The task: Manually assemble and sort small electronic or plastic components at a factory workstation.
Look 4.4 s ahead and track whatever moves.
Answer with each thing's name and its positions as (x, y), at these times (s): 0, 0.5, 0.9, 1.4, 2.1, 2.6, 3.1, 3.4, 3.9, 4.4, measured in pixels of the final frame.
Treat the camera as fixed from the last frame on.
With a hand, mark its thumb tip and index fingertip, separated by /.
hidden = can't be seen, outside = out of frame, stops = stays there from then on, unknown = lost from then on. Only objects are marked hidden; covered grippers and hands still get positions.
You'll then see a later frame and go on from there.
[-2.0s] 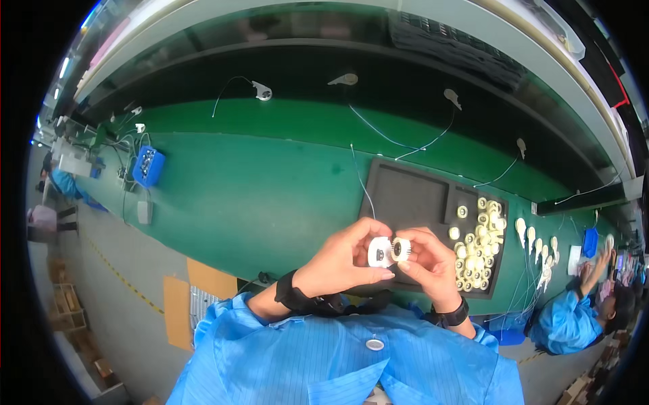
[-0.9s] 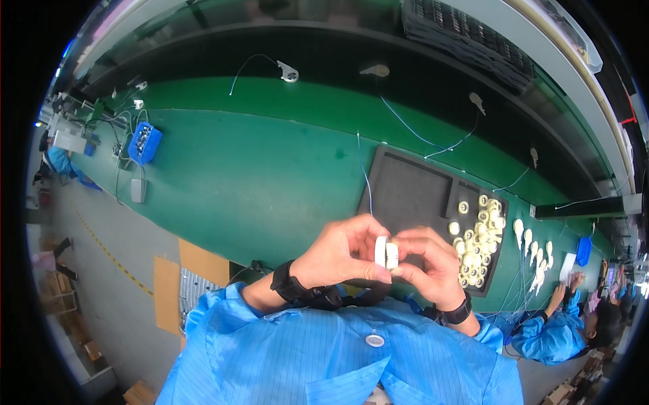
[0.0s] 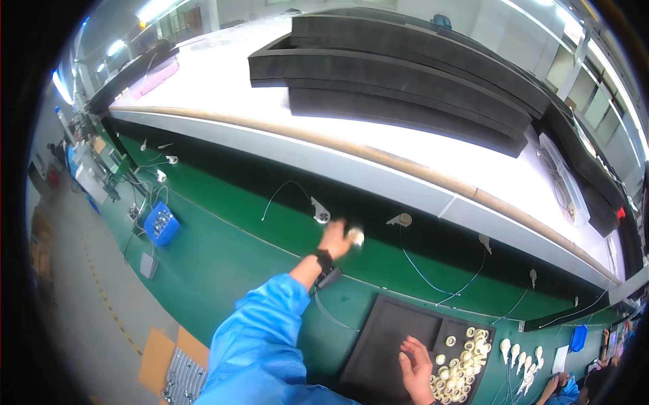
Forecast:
white plastic housing with wire: (356, 237) (374, 217) stops
white plastic housing with wire: (320, 212) (322, 221) (362, 312) (361, 370) (342, 370) (370, 382) (372, 383) (371, 385) (367, 377) (370, 367)
cream plastic gear: (358, 238) (377, 215) stops
cream plastic gear: hidden hidden hidden (430, 350) (380, 403) (397, 361) (383, 364) (380, 369) (377, 365) (374, 359)
left hand: (350, 232)/(342, 222) (300, 224)/(304, 218) (316, 296)/(323, 292) (368, 363)/(365, 346) (352, 350)/(369, 341) (365, 373)/(375, 356) (370, 382)/(377, 363) (368, 385)/(377, 366) (375, 387)/(384, 370) (373, 376)/(376, 368)
right hand: (402, 357)/(404, 344) (442, 360)/(445, 353) (456, 350)/(464, 337) (427, 364)/(433, 344) outside (397, 380)/(399, 361) (383, 384)/(385, 367) (380, 387)/(385, 374) (372, 388)/(380, 377) (369, 386)/(384, 364)

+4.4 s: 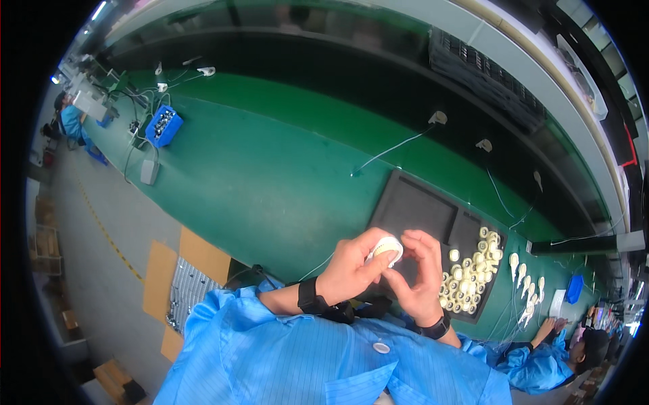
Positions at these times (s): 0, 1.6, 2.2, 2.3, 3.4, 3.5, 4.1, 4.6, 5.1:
white plastic housing with wire: (386, 250) (359, 86) stops
white plastic housing with wire: (162, 87) (161, 85) hidden hidden (391, 210) (425, 218) (454, 264) (449, 269) (429, 267)
cream plastic gear: (387, 250) (361, 83) stops
cream plastic gear: hidden hidden hidden hidden hidden hidden (449, 261) (439, 270) (424, 262)
left hand: (393, 254)/(395, 246) (177, 86)/(166, 85) (233, 55)/(229, 55) (239, 57)/(235, 55) (378, 238)/(386, 206) (391, 236)/(401, 208) (426, 257)/(434, 245) (430, 282)/(432, 255) (417, 268)/(426, 248)
right hand: (388, 267)/(407, 237) (294, 203)/(291, 187) (289, 192)/(282, 177) (288, 191)/(282, 176) (390, 228)/(395, 213) (428, 246)/(434, 231) (447, 272)/(453, 252) (439, 282)/(443, 258) (416, 278)/(428, 256)

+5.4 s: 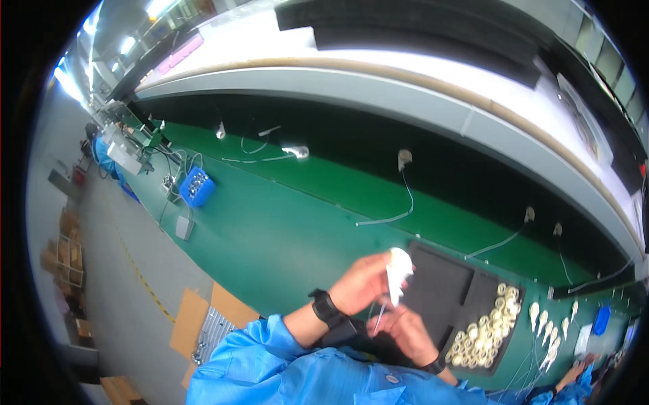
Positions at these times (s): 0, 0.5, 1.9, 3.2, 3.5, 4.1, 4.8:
white plastic housing with wire: (399, 269) (324, 160) (390, 155) stops
white plastic housing with wire: (298, 152) (298, 152) (423, 312) (430, 342) (420, 342) (401, 342) (347, 164)
cream plastic gear: hidden hidden (515, 310) (437, 335) (426, 336) (407, 334) (345, 161)
left hand: (388, 255)/(406, 255) (348, 152)/(351, 150) (405, 295)/(419, 284) (416, 323)/(431, 316) (414, 329)/(424, 323) (406, 331)/(413, 324) (354, 168)/(356, 170)
right hand: (401, 313)/(385, 299) (360, 309)/(353, 299) (498, 327)/(504, 313) (432, 344)/(445, 321) (422, 345)/(433, 326) (406, 343)/(417, 324) (361, 324)/(353, 307)

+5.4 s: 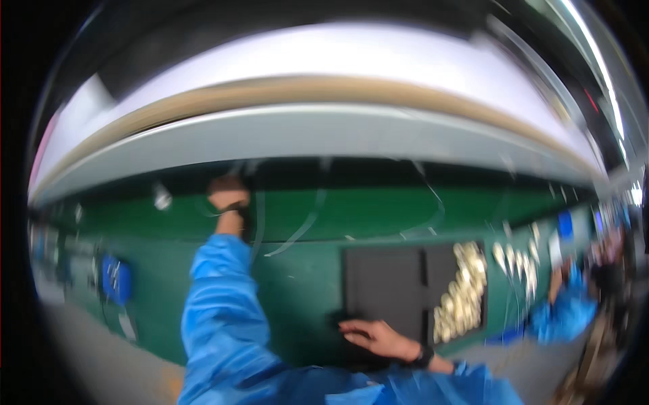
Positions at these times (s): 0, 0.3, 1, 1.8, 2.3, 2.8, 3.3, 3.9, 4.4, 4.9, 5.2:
white plastic housing with wire: (272, 186) (297, 177) stops
white plastic housing with wire: (218, 188) (228, 184) (442, 363) (431, 391) (407, 378) (309, 283) (300, 167) stops
white plastic housing with wire: (162, 198) (162, 198) (162, 198) (162, 198) (162, 198) (162, 198) (179, 213) (199, 229) (384, 378) (416, 359) (415, 361)
cream plastic gear: (274, 182) (299, 172) stops
cream plastic gear: hidden hidden (437, 319) (414, 356) (403, 348) hidden hidden hidden hidden hidden hidden
cream plastic gear: hidden hidden hidden hidden hidden hidden hidden hidden (457, 289) (424, 342) (418, 350)
left hand: (234, 183)/(235, 180) (223, 184)/(210, 182) (401, 358)/(398, 325) (413, 372)/(405, 345) (397, 365)/(397, 334) (317, 281)/(318, 276) (222, 181)/(199, 187) (203, 245)/(188, 222) (373, 389)/(371, 354) (412, 364)/(406, 333) (414, 367)/(407, 338)
right hand: (348, 340)/(342, 326) (388, 326)/(385, 313) (441, 326)/(439, 309) (418, 362)/(416, 346) (406, 358)/(408, 335) (356, 344)/(348, 335) (362, 328)/(360, 319) (441, 314)/(441, 303) (457, 298)/(460, 287) (429, 352)/(427, 332) (422, 359)/(420, 340)

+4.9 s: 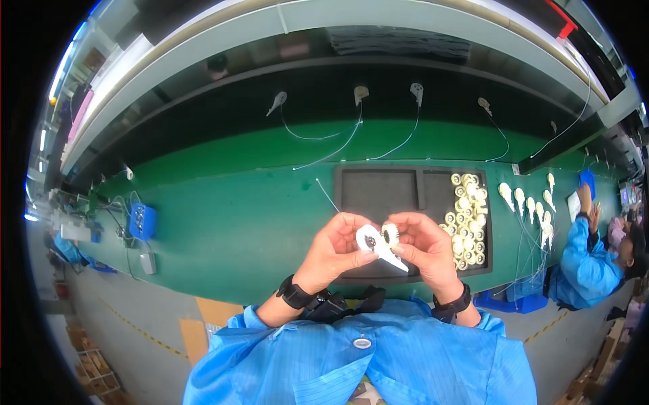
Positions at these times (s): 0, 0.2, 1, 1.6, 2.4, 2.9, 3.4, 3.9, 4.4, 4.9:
white plastic housing with wire: (373, 243) (374, 247) (354, 244) (151, 135) (235, 109) stops
white plastic housing with wire: (129, 173) (129, 173) (129, 173) (129, 173) (129, 173) (129, 173) (129, 173) (139, 165) (133, 157) (278, 216)
cream plastic gear: (390, 235) (384, 244) (241, 176) (158, 132) (237, 106) stops
cream plastic gear: hidden hidden hidden hidden (356, 226) (315, 247) (277, 239) (277, 229) (276, 216) (368, 237)
left hand: (375, 256)/(372, 221) (378, 262)/(374, 229) (337, 232)/(357, 223) (158, 142)/(150, 128) (248, 149)/(228, 145) (229, 184)/(209, 177) (229, 151)/(229, 142) (164, 163)/(153, 168) (192, 169)/(182, 155) (324, 240)/(331, 213)
right hand: (395, 248)/(392, 221) (388, 256)/(387, 233) (394, 246)/(396, 218) (455, 238)/(463, 231) (360, 231)/(364, 221) (306, 254)/(303, 244) (277, 244)/(276, 237) (283, 247)/(282, 240) (278, 223)/(278, 215) (357, 243)/(352, 217)

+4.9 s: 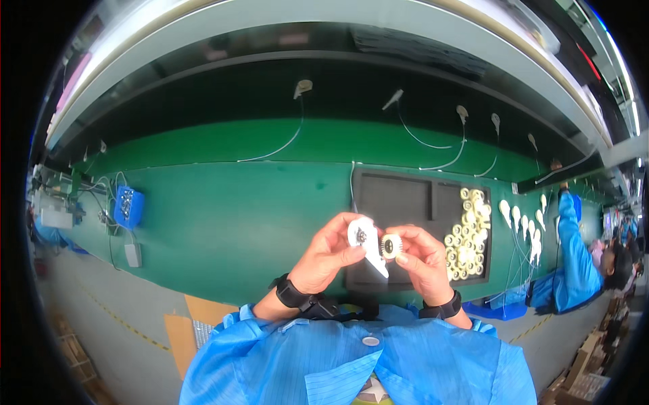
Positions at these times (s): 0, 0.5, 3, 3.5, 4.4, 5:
white plastic housing with wire: (365, 240) (432, 263) (250, 73) stops
cream plastic gear: (390, 246) (417, 253) (252, 69) stops
cream plastic gear: hidden hidden (436, 215) (304, 234) (298, 232) (297, 230)
left hand: (365, 253)/(369, 224) (405, 268)/(402, 241) (352, 258)/(356, 250) (247, 241)/(229, 233) (241, 237)/(223, 229) (241, 235)/(223, 228)
right hand: (397, 257)/(392, 230) (414, 264)/(414, 243) (442, 221)/(446, 205) (303, 242)/(302, 230) (296, 234)/(301, 229) (295, 232)/(300, 227)

